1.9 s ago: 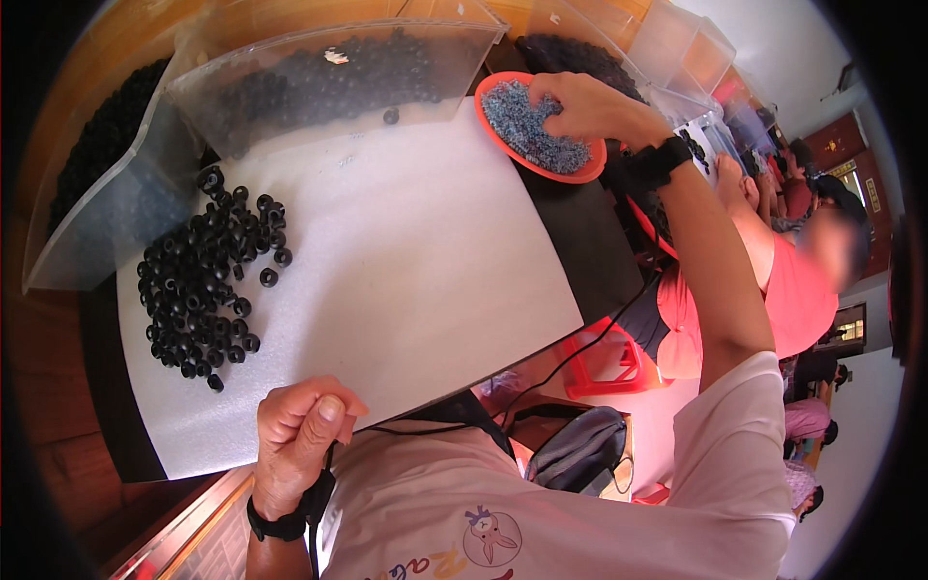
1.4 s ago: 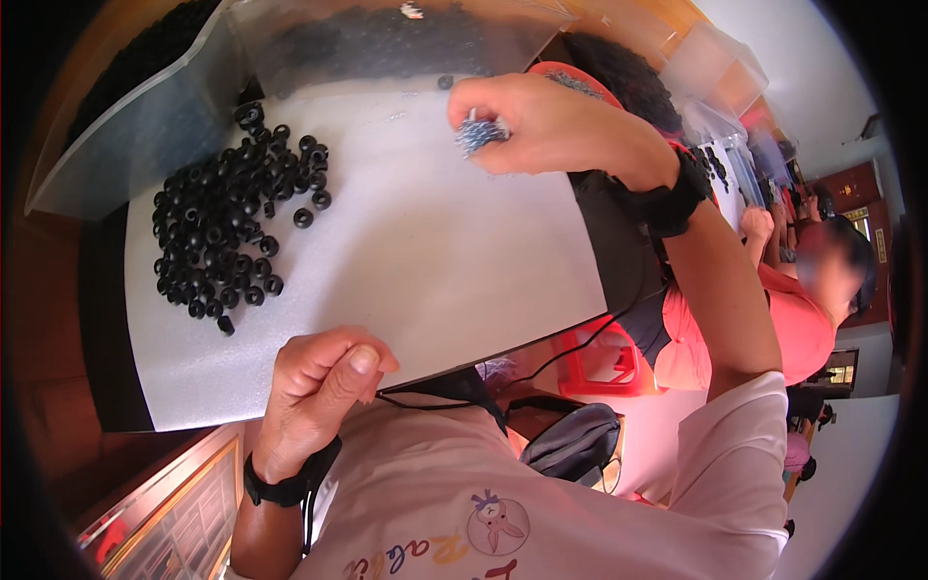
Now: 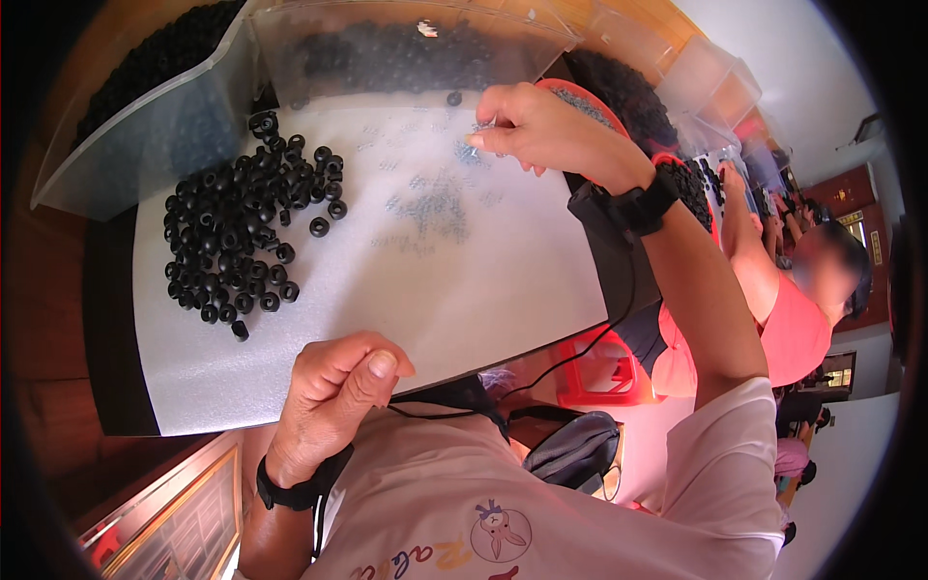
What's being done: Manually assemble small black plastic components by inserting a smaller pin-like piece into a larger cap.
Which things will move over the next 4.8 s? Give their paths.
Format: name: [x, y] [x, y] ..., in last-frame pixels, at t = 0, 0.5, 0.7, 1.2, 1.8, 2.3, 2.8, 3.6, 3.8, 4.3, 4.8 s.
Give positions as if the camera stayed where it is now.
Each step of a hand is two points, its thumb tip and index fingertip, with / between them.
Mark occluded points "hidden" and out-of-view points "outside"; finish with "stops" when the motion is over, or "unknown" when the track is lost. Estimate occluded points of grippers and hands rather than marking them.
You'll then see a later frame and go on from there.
right hand: [476, 138]/[493, 143] [496, 160]/[513, 174] [512, 171]/[523, 184] [524, 172]/[519, 171] [497, 146]/[473, 137] [480, 131]/[462, 128] [482, 130]/[468, 130] [484, 143]/[479, 136] [505, 217]/[501, 208] [498, 239]/[497, 228] [402, 247]/[415, 236]

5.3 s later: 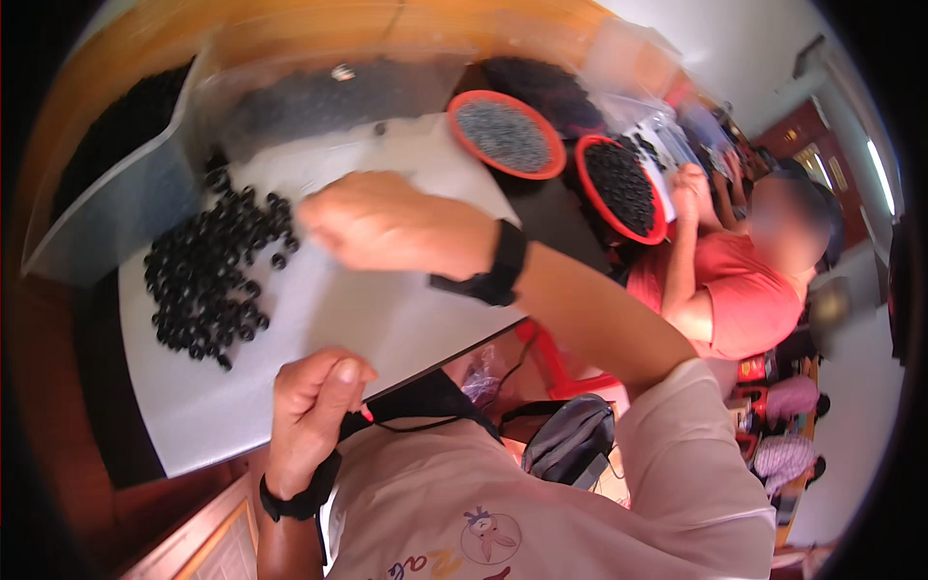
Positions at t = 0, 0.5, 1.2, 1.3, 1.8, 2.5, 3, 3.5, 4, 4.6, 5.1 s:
round black plastic cap: [278, 261] [277, 261] [314, 298] [323, 324] [334, 345] [333, 344] [305, 332] [294, 326] [289, 327] [300, 332] [311, 337]
small metal spring: hidden hidden hidden hidden hidden hidden hidden [285, 294] [295, 318] hidden hidden
left hand: [352, 359]/[370, 385] [366, 355]/[376, 377] [333, 332]/[338, 334] [327, 330]/[332, 322] [326, 336]/[345, 325] [327, 343]/[350, 344] [296, 331]/[331, 327] [277, 321]/[318, 317] [270, 323]/[306, 315] [286, 326]/[322, 324] [307, 329]/[342, 333]
right hand: [337, 235]/[337, 232] [294, 263]/[295, 249] [338, 305]/[330, 278] [349, 326]/[330, 304] [357, 341]/[323, 328] [377, 173]/[377, 169] [344, 191]/[340, 177] [285, 301]/[284, 278] [324, 332]/[282, 302] [342, 303]/[305, 285] [272, 238]/[270, 241]

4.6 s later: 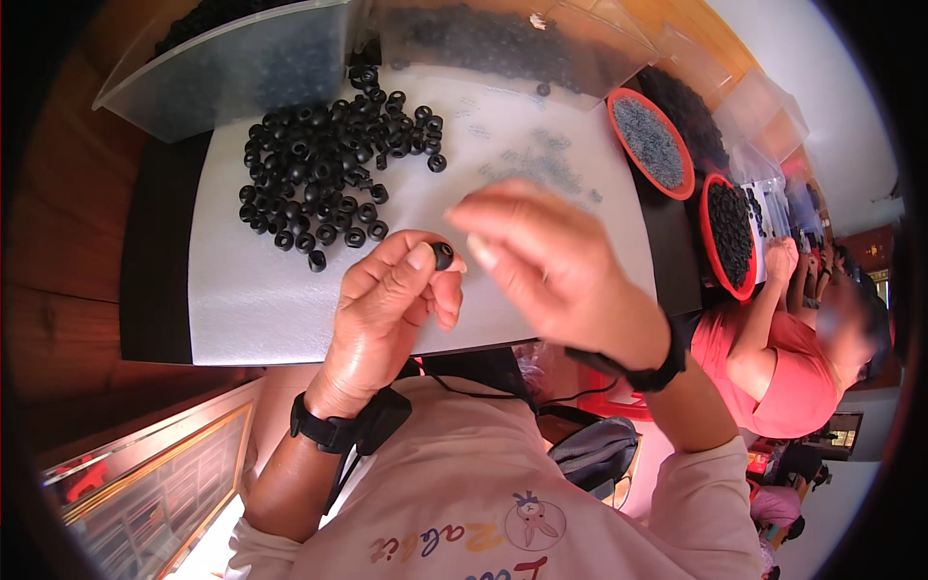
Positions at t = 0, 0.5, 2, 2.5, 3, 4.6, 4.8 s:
round black plastic cap: [441, 255] [457, 271] [446, 265] [448, 262] [448, 265] [509, 273] [509, 273]
small black plastic pin: [381, 161] [381, 161] [408, 173] [514, 233] [526, 238] [539, 253] [539, 252]
left hand: [414, 245]/[451, 256] [439, 255]/[468, 273] [425, 252]/[458, 261] [434, 247]/[468, 254] [452, 255]/[472, 254] [509, 248]/[520, 274] [509, 247]/[521, 272]
right hand: [488, 241]/[461, 208] [408, 151]/[403, 153] [415, 181]/[411, 174] [525, 233]/[521, 232] [538, 250]/[534, 239] [547, 267]/[561, 263] [547, 266]/[565, 265]

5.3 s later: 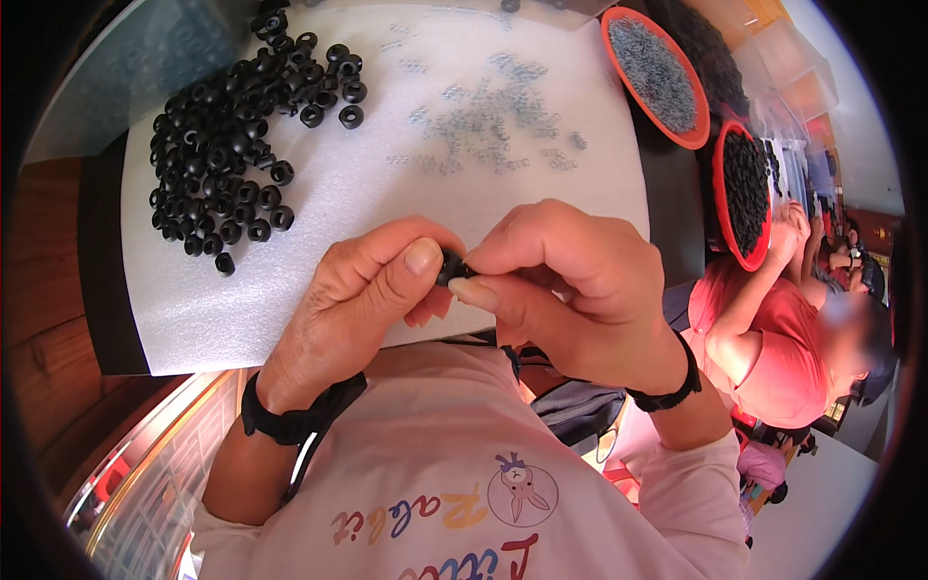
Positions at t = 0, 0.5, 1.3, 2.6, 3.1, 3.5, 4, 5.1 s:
round black plastic cap: [447, 265] [451, 275] [451, 289] [627, 28] [528, 6] stops
round black plastic cap: [351, 116] [351, 116] [351, 116] [351, 116] [351, 116] [351, 116] [352, 123] [385, 252]
small black plastic pin: [463, 270] [473, 283] [455, 298] hidden hidden hidden hidden hidden
left hand: [429, 238]/[461, 268] [435, 255]/[460, 278] [438, 263]/[434, 318] [414, 248]/[460, 295] [431, 262]/[466, 296] [444, 257]/[468, 296] [431, 244]/[461, 279] [365, 240]/[408, 257]
right hand: [472, 289]/[484, 275] [477, 302]/[483, 279] [456, 322]/[434, 265] [632, 14]/[695, 39] outside [411, 107]/[412, 103] [373, 130]/[382, 114] [419, 168]/[409, 154]

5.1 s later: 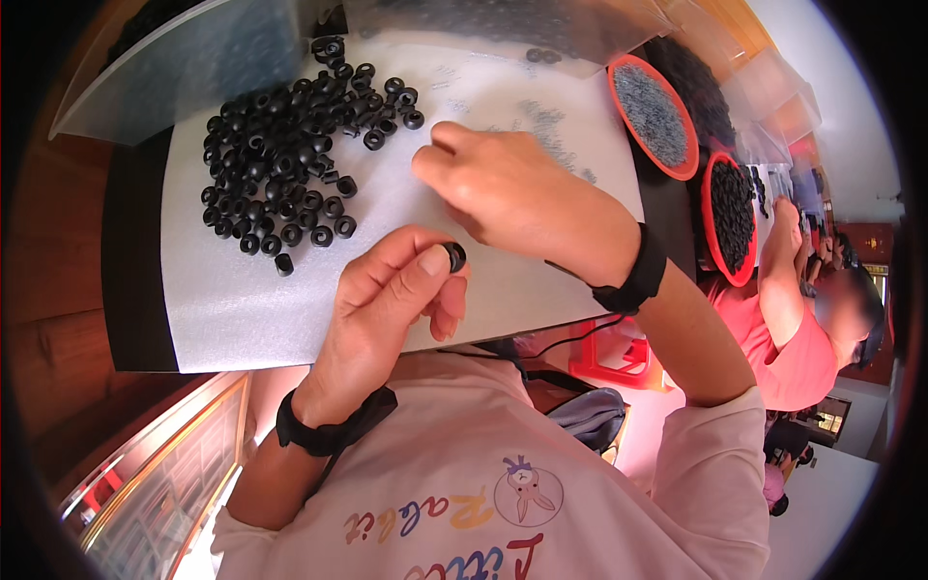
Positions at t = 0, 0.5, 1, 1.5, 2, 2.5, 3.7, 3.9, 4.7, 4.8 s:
round black plastic cap: [452, 257] [442, 235] [435, 233] [445, 252] [439, 257] [473, 266] [501, 278] [497, 276] [501, 289] [504, 293]
small black plastic pin: hidden hidden hidden hidden [361, 139] [504, 255] [515, 287] [511, 286] [512, 299] [513, 305]
small metal spring: hidden [426, 203] [438, 230] hidden hidden hidden hidden hidden hidden hidden
left hand: [434, 247]/[464, 264] [416, 225]/[455, 246] [409, 226]/[449, 245] [425, 240]/[461, 261] [419, 245]/[457, 267] [454, 246]/[487, 269] [489, 258]/[502, 293] [482, 253]/[497, 294] [494, 267]/[495, 307] [495, 271]/[495, 314]
right hand: [462, 193]/[455, 181] [453, 208]/[443, 215] [483, 200]/[455, 157] [375, 137]/[374, 132] [384, 147]/[375, 140] [527, 263]/[519, 257] [534, 301]/[536, 282] [526, 300]/[528, 280] [531, 299]/[529, 296] [523, 311]/[523, 290]

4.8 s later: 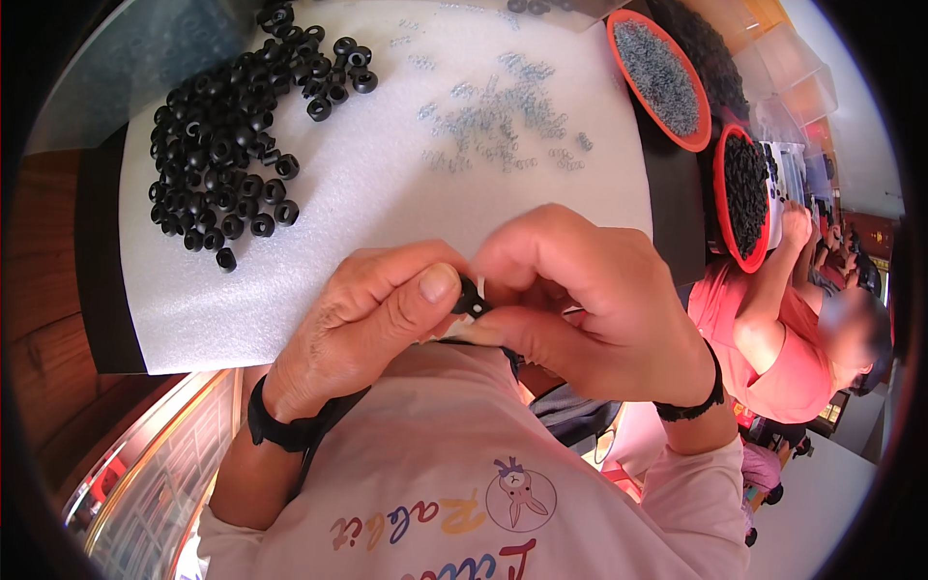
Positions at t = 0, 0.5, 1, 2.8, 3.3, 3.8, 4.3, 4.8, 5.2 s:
round black plastic cap: [463, 294] [460, 315] [465, 326] [417, 265] [421, 258] [428, 257] [442, 264] [449, 310] [445, 289]
small black plastic pin: [477, 307] [472, 331] [479, 343] [437, 280] [466, 269] [455, 267] [456, 276] [463, 318] [461, 308]
left hand: [450, 267]/[459, 313] [451, 291]/[463, 323] [456, 303]/[461, 330] [385, 228]/[441, 285] [390, 228]/[441, 283] [395, 226]/[442, 282] [417, 236]/[453, 282] [431, 275]/[459, 315] [422, 257]/[454, 307]
right hand: [491, 313]/[487, 289] [476, 356]/[452, 258] [482, 370]/[465, 274] [444, 309]/[444, 278] [486, 283]/[481, 265] [483, 284]/[475, 263] [485, 291]/[469, 279] [481, 327]/[466, 302] [476, 321]/[467, 304]

